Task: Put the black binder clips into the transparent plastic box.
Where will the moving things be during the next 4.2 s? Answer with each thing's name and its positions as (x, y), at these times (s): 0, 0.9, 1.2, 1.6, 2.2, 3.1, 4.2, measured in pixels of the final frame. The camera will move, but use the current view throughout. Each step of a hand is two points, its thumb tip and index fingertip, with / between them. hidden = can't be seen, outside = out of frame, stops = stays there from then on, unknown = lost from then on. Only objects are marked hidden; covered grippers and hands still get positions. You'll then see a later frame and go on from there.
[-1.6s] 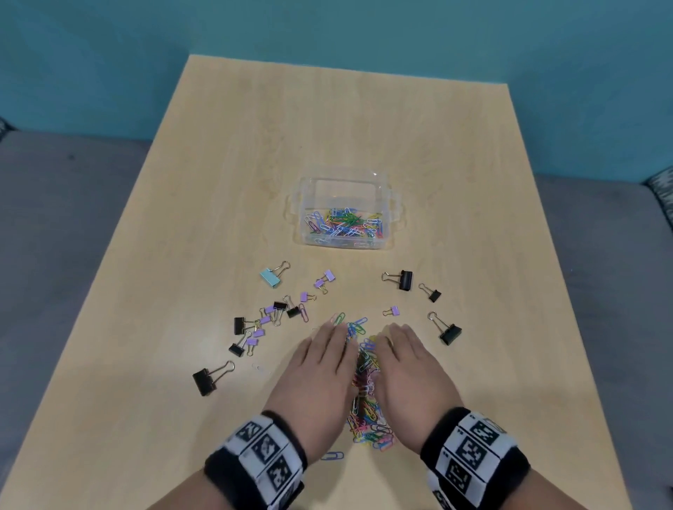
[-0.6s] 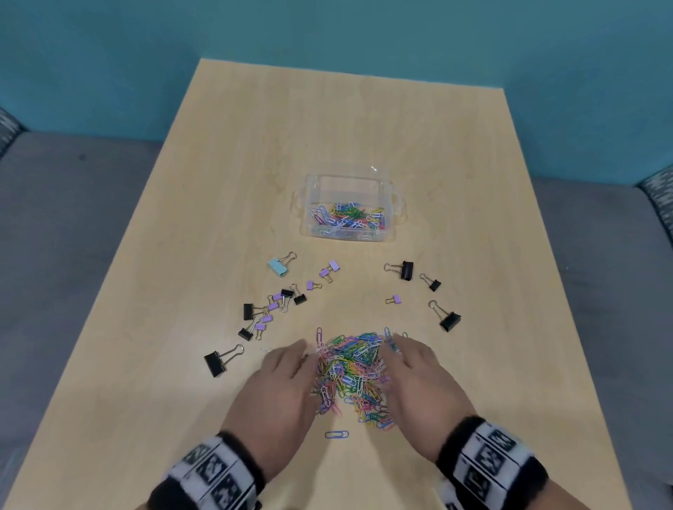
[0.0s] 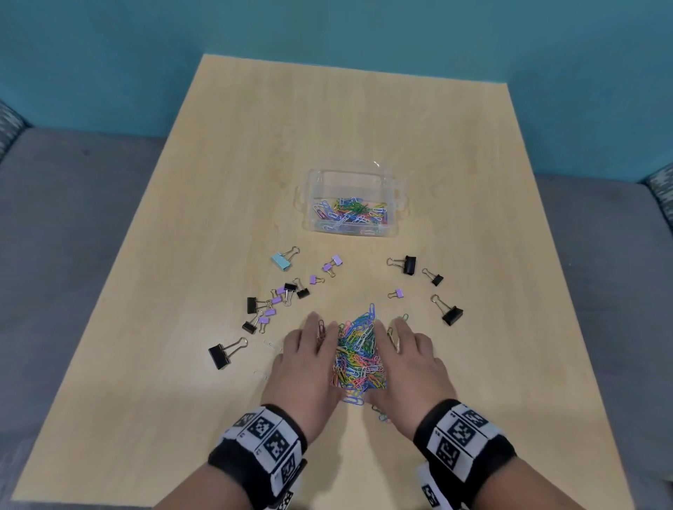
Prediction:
left hand: (347, 391)/(335, 323) (314, 409)/(324, 403) (326, 424)/(342, 417) (318, 417)/(315, 368) (329, 382)/(321, 335) (324, 343)/(332, 349) (325, 262)/(322, 247)
right hand: (363, 394)/(375, 321) (392, 408)/(387, 413) (371, 424)/(364, 426) (379, 384)/(382, 340) (377, 376)/(379, 327) (386, 352)/(375, 349) (387, 261)/(385, 235)

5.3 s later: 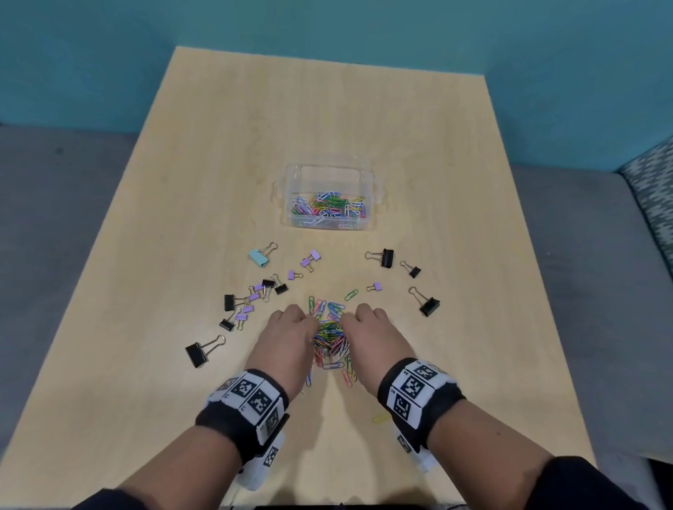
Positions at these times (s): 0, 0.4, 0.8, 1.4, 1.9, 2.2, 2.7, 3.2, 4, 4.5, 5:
left hand: (292, 349)/(308, 343) (304, 338)/(315, 337) (305, 261)/(306, 253) (307, 250)/(312, 234) (297, 358)/(301, 358) (305, 400)/(308, 401) (320, 378)/(312, 321) (301, 351)/(315, 344) (313, 291)/(313, 289) (300, 214)/(301, 200) (325, 368)/(324, 313)
right hand: (370, 348)/(347, 327) (366, 339)/(360, 337) (365, 262)/(363, 262) (374, 253)/(362, 249) (393, 369)/(374, 360) (382, 421)/(358, 416) (345, 381)/(357, 320) (369, 352)/(345, 333) (358, 301)/(355, 297) (355, 215)/(350, 199) (345, 371)/(343, 311)

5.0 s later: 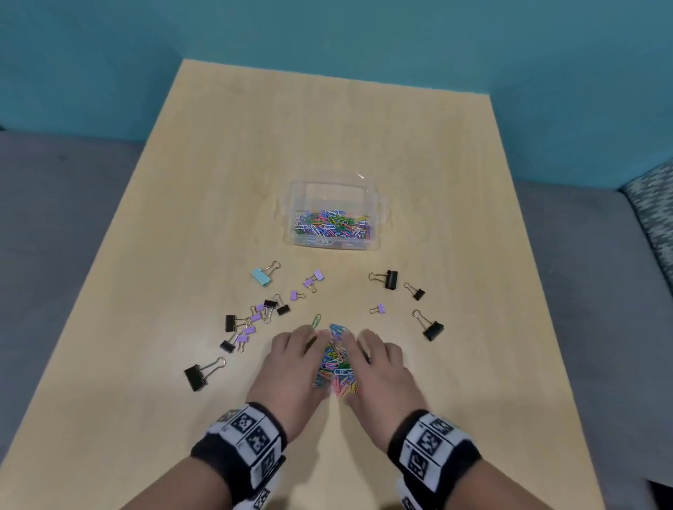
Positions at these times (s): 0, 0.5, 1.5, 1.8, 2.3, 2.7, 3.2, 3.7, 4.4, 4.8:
left hand: (326, 394)/(327, 337) (312, 355)/(317, 355) (318, 385)/(321, 349) (303, 387)/(313, 376) (311, 351)/(316, 348) (315, 230)/(315, 225) (316, 308)/(329, 299) (292, 407)/(284, 360) (304, 374)/(324, 365) (307, 369)/(320, 373)
right hand: (346, 397)/(346, 335) (370, 366)/(353, 355) (368, 396)/(345, 359) (375, 400)/(352, 375) (361, 345)/(358, 345) (358, 221)/(361, 218) (367, 317)/(352, 310) (382, 416)/(387, 361) (372, 379)/(350, 359) (364, 372)/(360, 372)

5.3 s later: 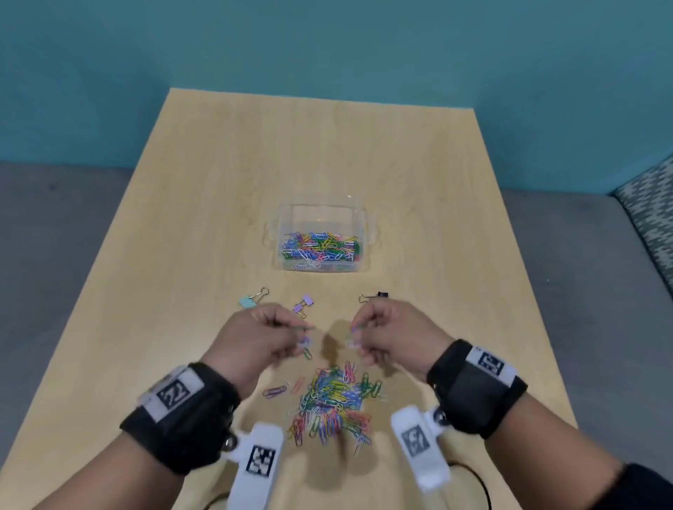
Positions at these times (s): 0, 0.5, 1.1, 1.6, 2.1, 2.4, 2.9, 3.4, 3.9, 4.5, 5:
left hand: (302, 341)/(303, 332) (297, 238)/(305, 224) (293, 409)/(297, 377) (321, 417)/(324, 372) (296, 406)/(308, 398) (301, 395)/(312, 391) (307, 330)/(306, 322) (300, 249)/(299, 230) (322, 430)/(320, 388) (320, 409)/(324, 370) (304, 394)/(315, 392)
right hand: (360, 342)/(358, 333) (352, 234)/(353, 230) (358, 434)/(349, 386) (336, 413)/(333, 369) (368, 407)/(349, 391) (361, 394)/(355, 397) (355, 329)/(361, 323) (350, 240)/(351, 228) (350, 433)/(351, 385) (340, 402)/(334, 377) (367, 407)/(347, 389)

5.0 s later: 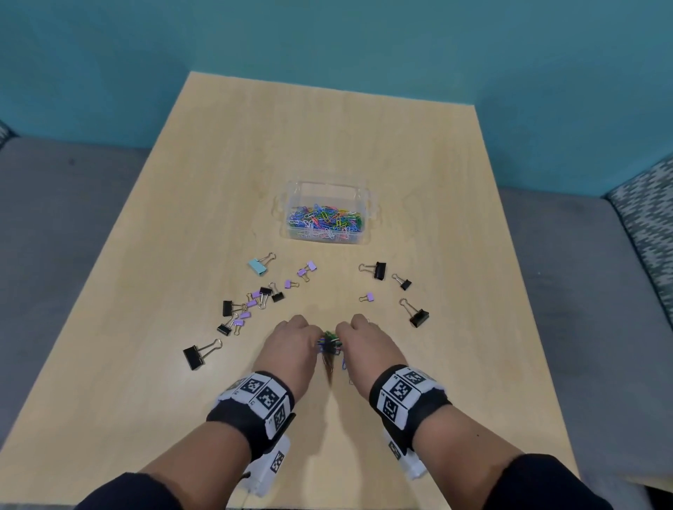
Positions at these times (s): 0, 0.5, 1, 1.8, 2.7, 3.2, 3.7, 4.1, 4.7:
pile of colorful paper clips: (329, 345) (329, 345) (333, 341) (325, 356) (329, 350) (326, 356) (327, 364) stops
left hand: (305, 346)/(316, 346) (303, 343)/(317, 345) (308, 194)/(316, 190) (296, 370)/(303, 343) (302, 343)/(311, 345) (299, 336)/(307, 335) (313, 202)/(317, 198) (300, 258)/(307, 245) (286, 390)/(285, 342)
right hand: (362, 358)/(345, 342) (347, 341)/(348, 343) (350, 205)/(353, 205) (365, 379)/(348, 339) (351, 356)/(344, 344) (361, 335)/(358, 339) (361, 201)/(357, 199) (373, 250)/(365, 243) (368, 391)/(365, 345)

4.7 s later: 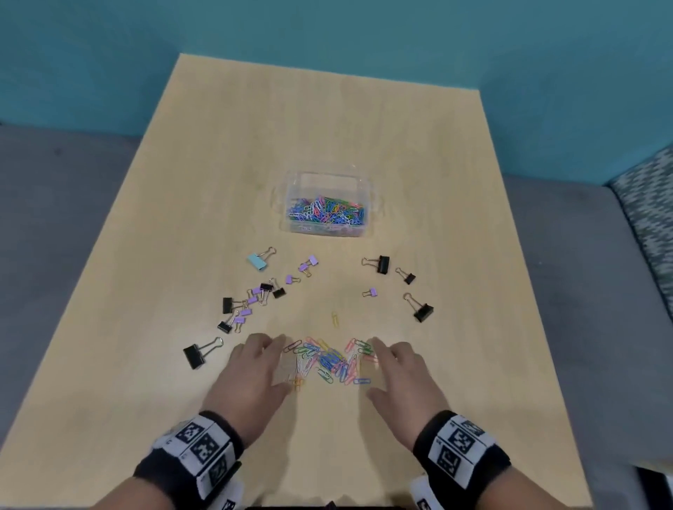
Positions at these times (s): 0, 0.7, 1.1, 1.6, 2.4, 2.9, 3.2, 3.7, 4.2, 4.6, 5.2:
pile of colorful paper clips: (329, 362) (330, 342) (332, 342) (335, 353) (334, 356) (334, 356) (330, 363) (330, 357) stops
left hand: (290, 388)/(288, 339) (307, 354)/(319, 346) (307, 340)/(313, 341) (301, 350)/(311, 348) (315, 197)/(315, 189) (317, 334)/(332, 316) (306, 349)/(314, 334) (312, 365)/(315, 349) (313, 349)/(308, 354) (304, 356)/(301, 361) (308, 403)/(313, 362)
right hand: (373, 389)/(369, 341) (348, 353)/(343, 349) (359, 349)/(351, 343) (364, 340)/(357, 341) (363, 198)/(361, 197) (376, 336)/(362, 327) (382, 372)/(355, 349) (343, 365)/(345, 351) (358, 357)/(357, 351) (353, 354)/(368, 359) (342, 382)/(341, 338)

